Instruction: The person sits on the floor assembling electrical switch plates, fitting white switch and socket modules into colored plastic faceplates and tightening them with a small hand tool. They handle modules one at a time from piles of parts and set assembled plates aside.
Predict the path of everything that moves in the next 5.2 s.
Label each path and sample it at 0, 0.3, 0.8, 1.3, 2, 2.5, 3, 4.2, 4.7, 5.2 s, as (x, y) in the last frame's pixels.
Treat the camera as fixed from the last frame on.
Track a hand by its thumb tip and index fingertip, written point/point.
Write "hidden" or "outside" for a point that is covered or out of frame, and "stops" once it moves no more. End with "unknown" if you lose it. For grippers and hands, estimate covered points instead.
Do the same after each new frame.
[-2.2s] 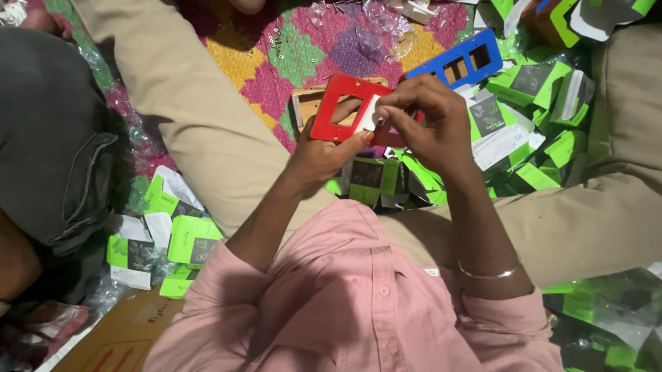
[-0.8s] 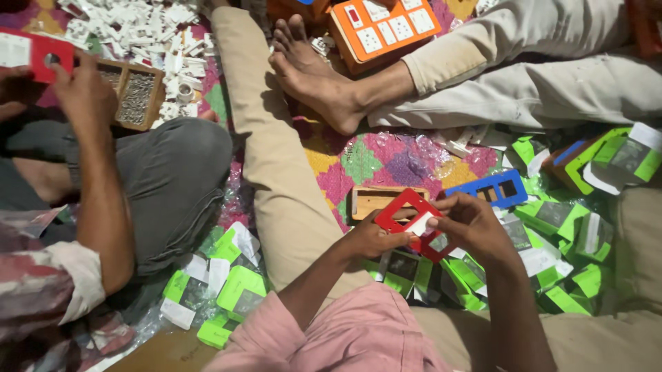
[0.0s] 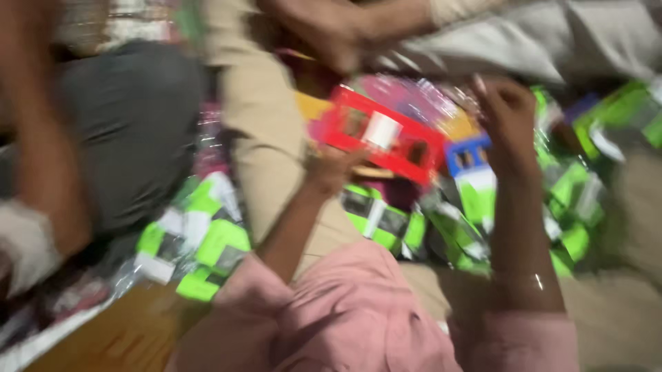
red plastic faceplate: (383, 134) (332, 108) (344, 113) (379, 135) (393, 142) (394, 140) (394, 138) (400, 141) (419, 151) (423, 165)
white switch module: (381, 131) (325, 109) (337, 112) (373, 135) (387, 143) (391, 140) (392, 137) (396, 143) (414, 149) (412, 166)
left hand: (367, 155)/(375, 141) (312, 115)/(320, 96) (318, 116)/(330, 98) (360, 142)/(365, 121) (370, 150)/(379, 129) (375, 152)/(382, 130) (372, 145)/(380, 127) (378, 150)/(388, 133) (405, 233)/(405, 213) (384, 194)/(415, 181)
right hand: (472, 96)/(470, 100) (424, 104)/(429, 103) (414, 93)/(420, 93) (425, 163)/(428, 154) (400, 167)/(402, 157) (392, 171)/(392, 160) (394, 168)/(397, 159) (411, 158)/(434, 148) (469, 138)/(459, 140) (465, 147)/(456, 150)

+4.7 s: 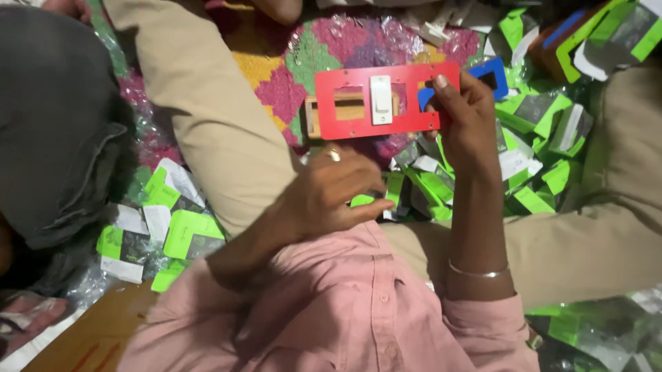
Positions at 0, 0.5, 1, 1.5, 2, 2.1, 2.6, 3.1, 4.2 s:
red plastic faceplate: (387, 100) (391, 117) (401, 103) (193, 24) (223, 26) (239, 27) (380, 74) (392, 87) (387, 85)
white switch module: (381, 99) (380, 120) (389, 105) (198, 28) (223, 38) (239, 39) (368, 94) (380, 105) (376, 101)
left hand: (380, 195)/(378, 173) (352, 157)/(383, 138) (380, 143)/(389, 109) (152, 76)/(176, 44) (173, 81)/(207, 47) (185, 79)/(225, 45) (311, 108)/(346, 90) (329, 114)/(362, 99) (330, 110)/(360, 105)
right hand: (441, 78)/(430, 82) (437, 89)/(427, 94) (478, 61)/(440, 77) (309, 48)/(308, 39) (308, 37)/(301, 26) (309, 38)/(307, 27) (402, 116)/(412, 111) (395, 126)/(401, 113) (388, 120)/(396, 113)

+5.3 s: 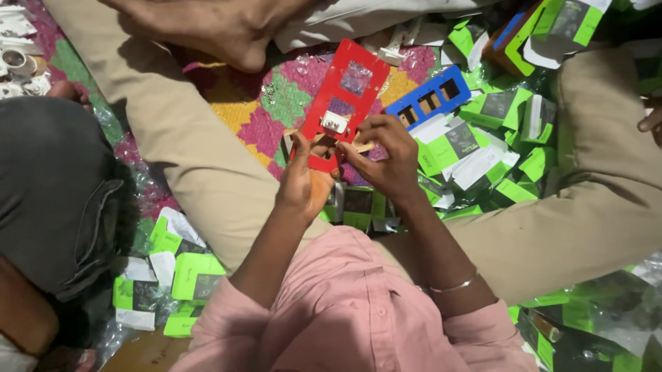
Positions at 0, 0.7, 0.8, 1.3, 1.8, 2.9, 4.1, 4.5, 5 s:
red plastic faceplate: (342, 105) (341, 104) (341, 103) (341, 104) (343, 102) (190, 89) (310, 89) (374, 146) (370, 160)
white switch module: (334, 122) (333, 121) (333, 120) (332, 121) (335, 120) (195, 103) (305, 111) (369, 156) (369, 161)
left hand: (292, 133)/(325, 126) (291, 133)/(321, 124) (291, 133)/(321, 124) (291, 133)/(325, 127) (292, 133)/(321, 125) (158, 143)/(175, 113) (263, 137)/(285, 107) (325, 148)/(352, 142) (296, 150)/(351, 141)
right hand: (342, 146)/(357, 134) (345, 145)/(361, 134) (345, 146)/(360, 131) (338, 146)/(348, 125) (339, 144)/(352, 128) (284, 100)/(286, 94) (362, 128)/(362, 116) (406, 140)/(407, 131) (406, 136)/(406, 127)

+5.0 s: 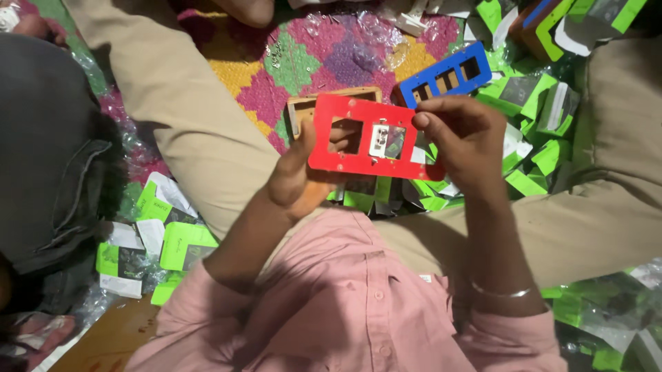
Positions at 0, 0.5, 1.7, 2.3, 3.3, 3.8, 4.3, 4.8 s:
red plastic faceplate: (381, 139) (333, 117) (338, 121) (333, 124) (330, 120) stops
white switch module: (380, 141) (335, 120) stops
left hand: (303, 123)/(363, 117) (296, 97)/(343, 104) (319, 101)/(348, 113) (341, 114)/(346, 119) (335, 108)/(340, 106) stops
right hand: (421, 116)/(422, 106) (372, 135)/(375, 124) (357, 126)/(353, 112) (351, 128)/(352, 116) (346, 135)/(352, 116) (344, 137)/(353, 120) (342, 138)/(351, 122) (345, 134)/(349, 113)

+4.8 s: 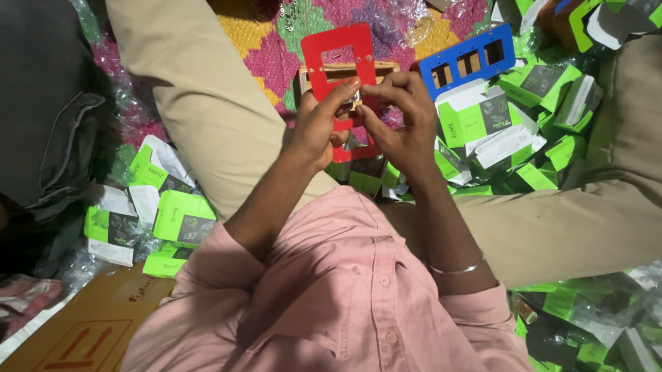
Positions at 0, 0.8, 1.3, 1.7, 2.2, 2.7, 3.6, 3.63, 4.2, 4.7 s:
red plastic faceplate: (343, 93) (339, 94) (339, 90) (358, 91) (349, 49) (314, 43) (343, 62) (344, 65) (378, 111) (376, 120)
white switch module: (351, 98) (347, 98) (347, 95) (359, 89) (362, 56) (331, 58) (358, 84) (358, 86) (365, 129) (366, 136)
white switch module: hidden hidden hidden hidden hidden outside (437, 71) (433, 74) (401, 104) (425, 123)
left hand: (351, 81)/(355, 82) (345, 81)/(347, 86) (344, 82)/(348, 85) (354, 115)/(366, 64) (324, 67)/(336, 46) (292, 64)/(320, 43) (314, 86)/(346, 66) (314, 86)/(347, 68) (338, 89)/(378, 96) (342, 90)/(383, 102)
right hand: (360, 110)/(368, 87) (352, 107)/(363, 89) (354, 108)/(367, 90) (435, 91)/(411, 86) (400, 82)/(392, 77) (440, 10)/outside (441, 102)/(442, 80) (437, 103)/(439, 82) (419, 120)/(416, 105) (449, 128)/(441, 116)

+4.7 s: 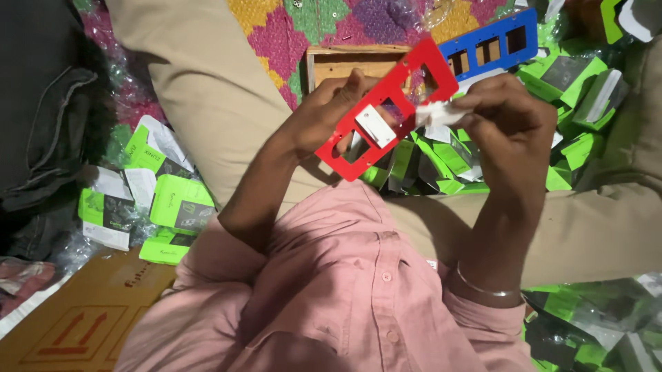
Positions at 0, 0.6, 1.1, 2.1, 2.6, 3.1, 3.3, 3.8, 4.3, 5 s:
red plastic faceplate: (387, 109) (387, 143) (388, 131) (385, 125) (381, 117) (380, 117) (383, 112) (379, 116) (348, 112) (282, 48)
white switch module: (375, 126) (376, 156) (378, 149) (375, 139) (374, 131) (371, 132) (374, 128) (370, 131) (345, 124) (273, 72)
white switch module: (440, 114) (393, 148) (394, 135) (390, 127) (389, 118) (387, 119) (389, 115) (386, 118) (360, 109) (279, 47)
left hand: (352, 75)/(395, 89) (387, 130)/(384, 144) (386, 138)/(402, 122) (385, 117)/(389, 115) (380, 108)/(375, 118) (380, 104)/(377, 111) (381, 101)/(385, 104) (377, 109)/(380, 108) (342, 100)/(353, 91) (252, 44)/(269, 33)
right hand: (464, 120)/(457, 107) (400, 141)/(404, 105) (406, 141)/(427, 91) (399, 141)/(422, 73) (405, 132)/(425, 94) (401, 127)/(408, 120) (402, 124)/(411, 111) (395, 131)/(401, 118) (392, 112)/(403, 91) (361, 53)/(367, 47)

